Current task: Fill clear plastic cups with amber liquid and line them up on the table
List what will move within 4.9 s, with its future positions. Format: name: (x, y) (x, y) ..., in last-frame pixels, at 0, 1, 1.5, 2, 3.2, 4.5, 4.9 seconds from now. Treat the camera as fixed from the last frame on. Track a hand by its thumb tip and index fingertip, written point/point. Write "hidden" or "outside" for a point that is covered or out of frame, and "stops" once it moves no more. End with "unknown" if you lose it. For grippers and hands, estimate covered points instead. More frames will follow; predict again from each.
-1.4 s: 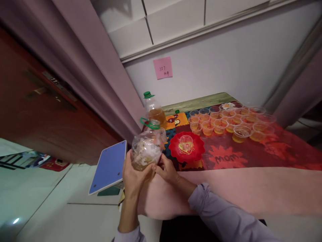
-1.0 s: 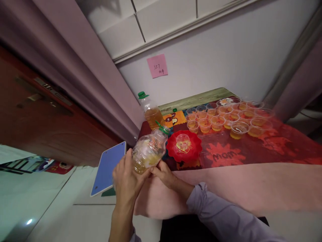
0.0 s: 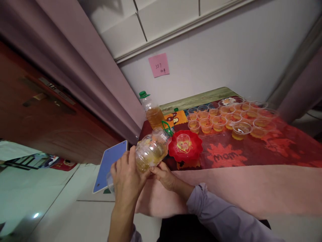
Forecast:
left hand: (149, 164)/(133, 147) (150, 163)/(137, 144) (151, 161)/(139, 143) (151, 161)/(138, 142) (149, 162)/(139, 141) (151, 159)/(141, 139) (151, 159)/(142, 138)
right hand: (150, 168)/(146, 161) (168, 156)/(146, 154) (168, 155)/(147, 153) (168, 155)/(147, 154) (169, 155)/(147, 154) (169, 150)/(149, 152) (170, 149)/(149, 152)

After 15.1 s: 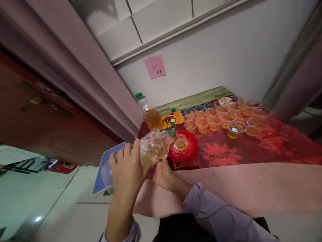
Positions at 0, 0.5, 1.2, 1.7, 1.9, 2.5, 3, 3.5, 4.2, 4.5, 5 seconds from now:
uncapped plastic jug with green handle: (144, 153) (144, 152) (144, 152) (143, 152) (143, 152) (144, 152) (144, 150) (136, 145) (136, 149) stops
left hand: (146, 161)/(137, 140) (146, 161)/(137, 140) (146, 161)/(137, 140) (147, 160)/(137, 140) (147, 160)/(137, 140) (147, 160)/(137, 139) (151, 159)/(137, 142) (145, 153)/(126, 149) (149, 158)/(129, 154) stops
right hand: (167, 154)/(144, 155) (167, 154)/(144, 155) (167, 154)/(144, 156) (165, 149)/(145, 155) (166, 152)/(144, 155) (166, 153)/(144, 155) (161, 155)/(148, 153) (150, 160)/(152, 171) (168, 150)/(169, 148) (176, 145)/(179, 131) (176, 145)/(181, 135)

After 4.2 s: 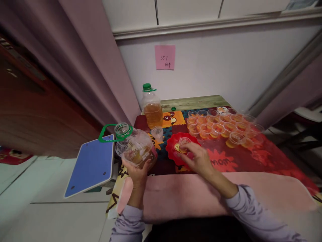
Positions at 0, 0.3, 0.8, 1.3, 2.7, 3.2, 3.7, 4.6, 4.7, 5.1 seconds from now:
clear plastic cup: (184, 145) (185, 144) (183, 144) (219, 138) (222, 142) stops
clear plastic cup: (157, 133) (157, 133) (157, 133) (157, 133) (157, 134) (157, 128) (186, 143) (187, 144) stops
right hand: (179, 154)/(179, 152) (181, 148)/(185, 134) (182, 148)/(186, 138) (215, 140)/(221, 132) (160, 138)/(157, 140) (159, 133)/(159, 132) (189, 145)/(187, 147) (184, 148)/(191, 134) (185, 148)/(196, 133) (155, 166)/(160, 147)

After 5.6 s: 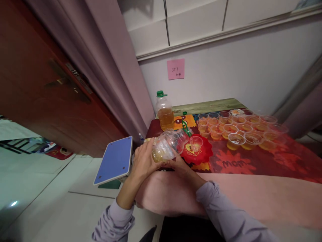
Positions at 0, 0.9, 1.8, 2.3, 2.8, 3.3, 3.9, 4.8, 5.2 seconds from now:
uncapped plastic jug with green handle: (161, 148) (158, 153) (154, 157) (153, 156) (153, 154) (154, 153) stops
left hand: (166, 161)/(155, 138) (162, 163)/(154, 140) (124, 169)/(137, 158) (132, 164)/(136, 156) (130, 161)/(135, 154) (133, 157)/(138, 153) stops
right hand: (164, 161)/(164, 144) (180, 146)/(170, 141) (181, 146)/(173, 140) (184, 144)/(171, 141) (186, 143)/(172, 139) stops

